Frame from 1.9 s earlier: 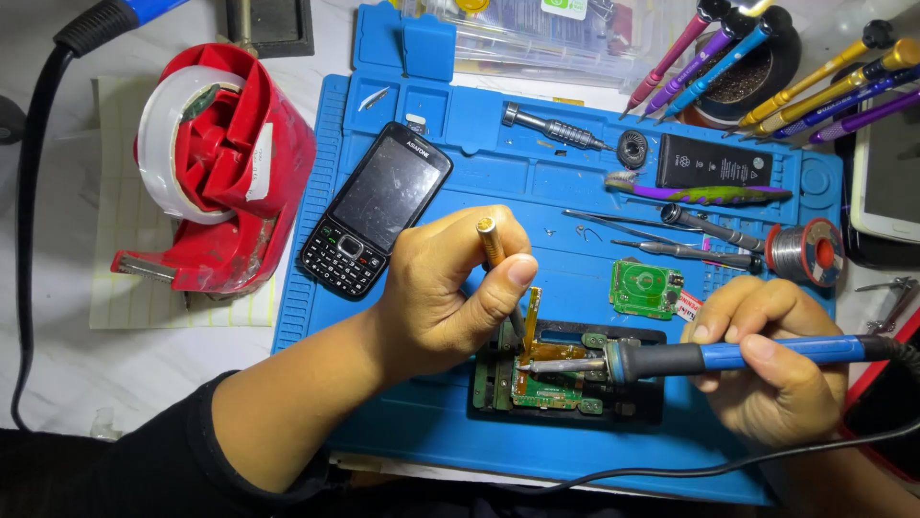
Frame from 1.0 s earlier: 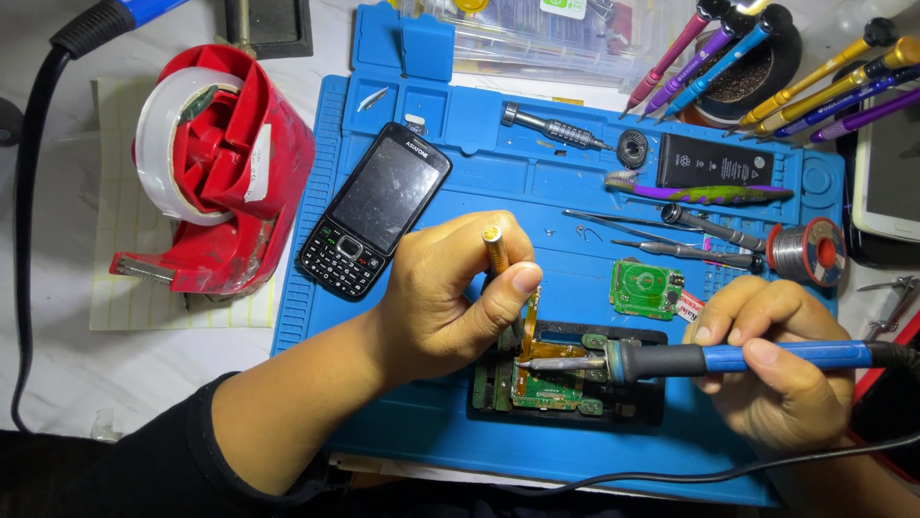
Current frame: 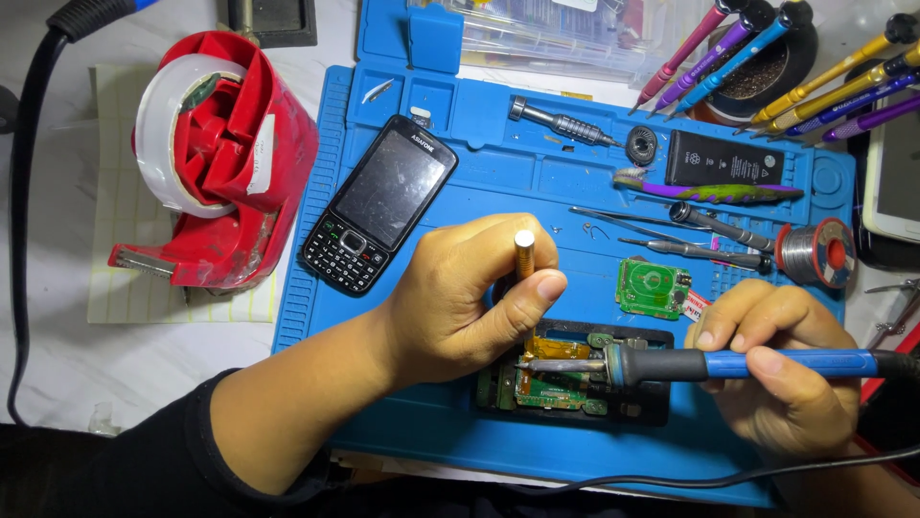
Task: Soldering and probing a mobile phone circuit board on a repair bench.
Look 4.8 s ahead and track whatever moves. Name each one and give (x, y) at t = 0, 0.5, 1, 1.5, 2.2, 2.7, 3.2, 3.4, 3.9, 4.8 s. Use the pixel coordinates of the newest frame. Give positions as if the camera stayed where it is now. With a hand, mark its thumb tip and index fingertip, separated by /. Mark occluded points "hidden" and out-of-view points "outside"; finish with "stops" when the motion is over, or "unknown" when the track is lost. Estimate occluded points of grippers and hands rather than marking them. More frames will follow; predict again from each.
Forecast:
blue-handled soldering iron: (707, 364) (707, 365) (710, 369) (715, 366) (716, 378) (715, 379) (716, 381) (724, 377) (720, 377) (727, 367)
right hand: (762, 357)/(742, 354) (762, 358)/(745, 354) (764, 362)/(746, 355) (772, 359)/(755, 356) (772, 364)/(750, 365) (772, 368)/(750, 368) (776, 371)/(753, 367) (787, 378)/(771, 366) (785, 374)/(765, 366) (790, 362)/(772, 359)

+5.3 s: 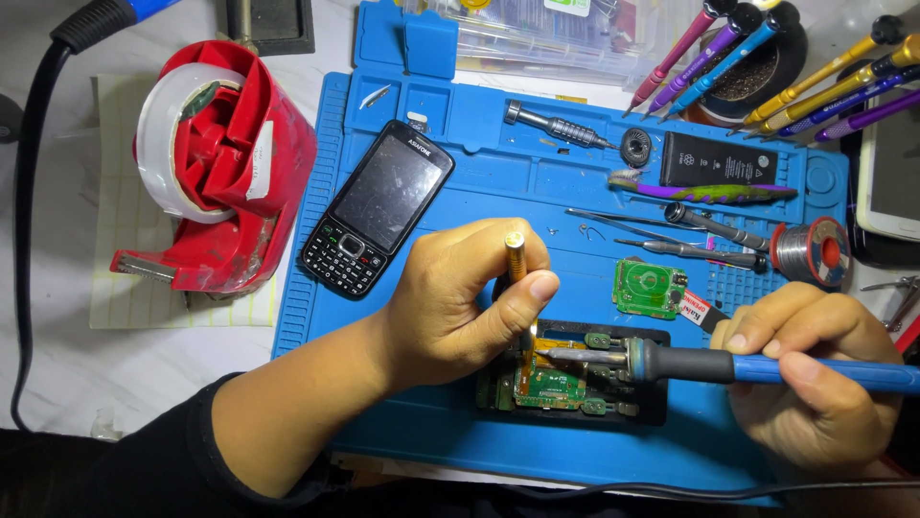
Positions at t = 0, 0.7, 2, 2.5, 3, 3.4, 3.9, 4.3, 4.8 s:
blue-handled soldering iron: (733, 367) (730, 370) (719, 371) (720, 370) (718, 372) (717, 380) stops
gold-handled craft knife: (517, 276) (519, 276) (525, 283) (524, 282) (523, 281) (525, 281) (531, 285) (532, 291) (541, 290)
left hand: (544, 276)/(528, 298) (547, 279)/(528, 296) (554, 287)/(526, 303) (551, 282)/(523, 303) (551, 282)/(523, 303) (552, 285)/(525, 301) (558, 292)/(533, 303) (559, 297)/(535, 308) (567, 302)/(541, 312)
right hand: (793, 364)/(777, 358) (789, 367)/(773, 360) (783, 369)/(767, 362) (781, 371)/(765, 360) (779, 373)/(764, 362) (777, 387)/(761, 371) stops

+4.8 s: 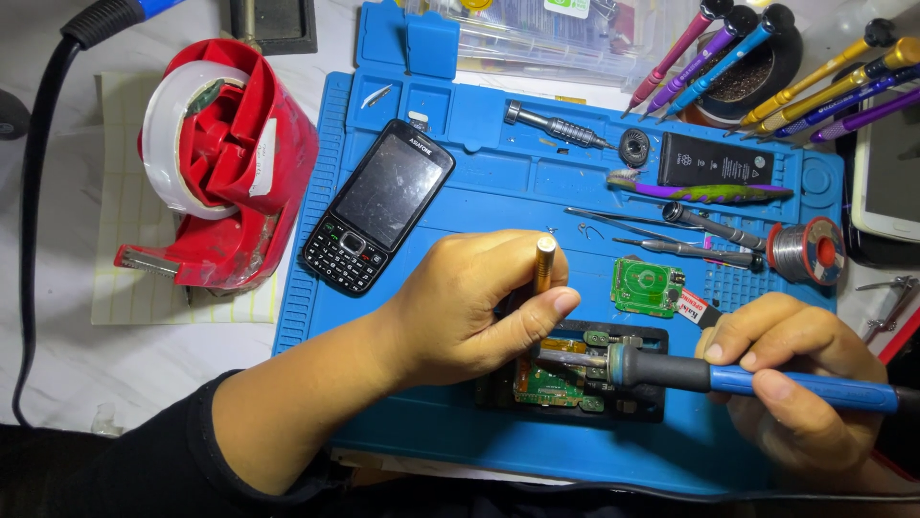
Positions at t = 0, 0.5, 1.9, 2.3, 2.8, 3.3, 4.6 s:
left hand: (567, 296)/(542, 306) (559, 284)/(531, 300) (556, 281)/(531, 297) (553, 281)/(529, 297) (555, 283)/(531, 300) stops

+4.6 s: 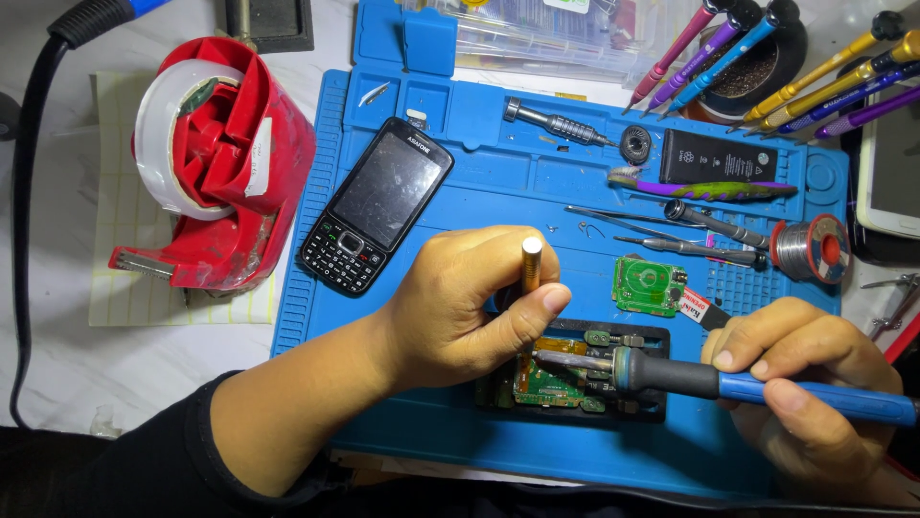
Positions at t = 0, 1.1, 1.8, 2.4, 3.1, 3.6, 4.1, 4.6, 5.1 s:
gold-handled craft knife: (530, 285) (536, 293) (532, 294) (532, 290) (531, 291) (529, 297) (490, 277) (497, 271) (502, 269)
left hand: (557, 290)/(529, 306) (564, 303)/(531, 313) (559, 303)/(533, 313) (562, 295)/(533, 306) (563, 295)/(529, 311) (558, 301)/(532, 311) (518, 275)/(505, 294) (522, 274)/(514, 287) (528, 271)/(523, 284)
right hand: (780, 391)/(763, 375) (762, 394)/(746, 379) (762, 394)/(750, 379) (764, 395)/(748, 379) (762, 395)/(750, 384) (764, 398)/(751, 383) (766, 401)/(758, 390) (782, 410)/(769, 399) (794, 407)/(777, 395)

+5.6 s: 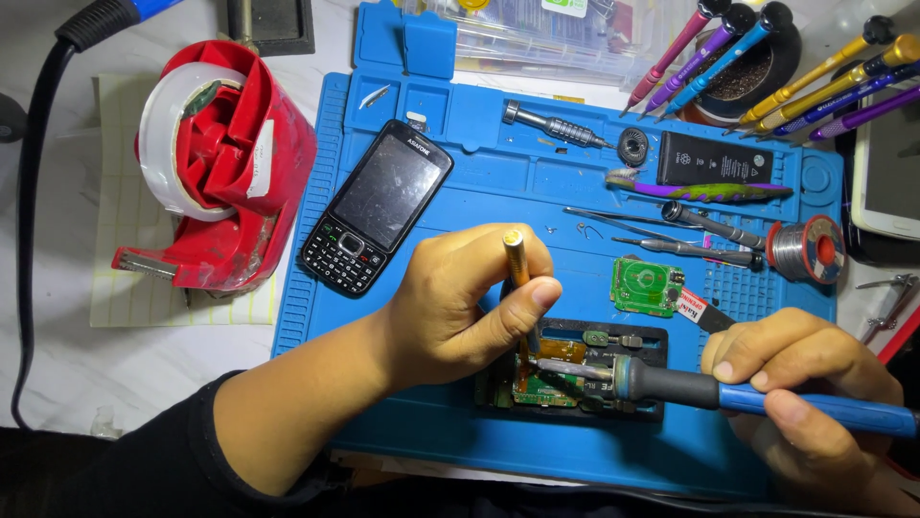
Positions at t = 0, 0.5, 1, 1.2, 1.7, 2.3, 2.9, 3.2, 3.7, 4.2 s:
blue-handled soldering iron: (719, 394) (709, 444) (717, 436) (716, 405) (711, 436) (713, 423) (707, 450) (704, 458) (706, 457) (711, 365)
gold-handled craft knife: (520, 279) (521, 289) (518, 287) (515, 286) (518, 289) (518, 296) (518, 303) (531, 318) (536, 309) (524, 256)
left hand: (548, 288)/(532, 299) (550, 293)/(526, 309) (544, 293)/(520, 309) (542, 289)/(517, 305) (549, 296)/(523, 311) (546, 304)/(526, 314) (546, 312)/(530, 316) (559, 326)/(539, 328) (566, 312)/(543, 321) (556, 260)/(547, 261)
right hand: (775, 397)/(763, 391) (755, 478)/(746, 462) (774, 461)/(764, 441) (778, 415)/(761, 406) (768, 450)/(746, 438) (774, 443)/(759, 427) (754, 483)/(744, 467) (752, 497)/(743, 478) (748, 499)/(745, 487) (771, 361)/(750, 350)

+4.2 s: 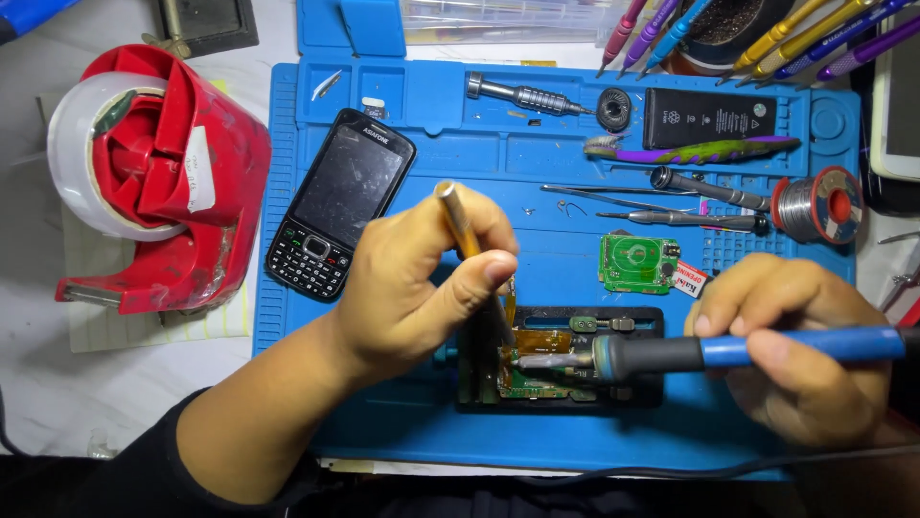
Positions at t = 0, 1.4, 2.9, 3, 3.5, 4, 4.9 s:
gold-handled craft knife: (471, 255) (446, 234) (449, 249) (443, 260) (401, 316) (394, 306) (396, 314)
left hand: (502, 258)/(501, 256) (486, 209)/(435, 220) (486, 235)/(439, 236) (476, 239)/(432, 239) (397, 300)/(389, 297) (397, 289)/(386, 283) (391, 297)/(375, 291)
right hand: (767, 346)/(744, 333) (755, 326)/(734, 324) (757, 331)/(740, 324) (755, 331)/(738, 324) (751, 336)/(741, 338) (753, 342)/(742, 344) (760, 339)/(749, 341)

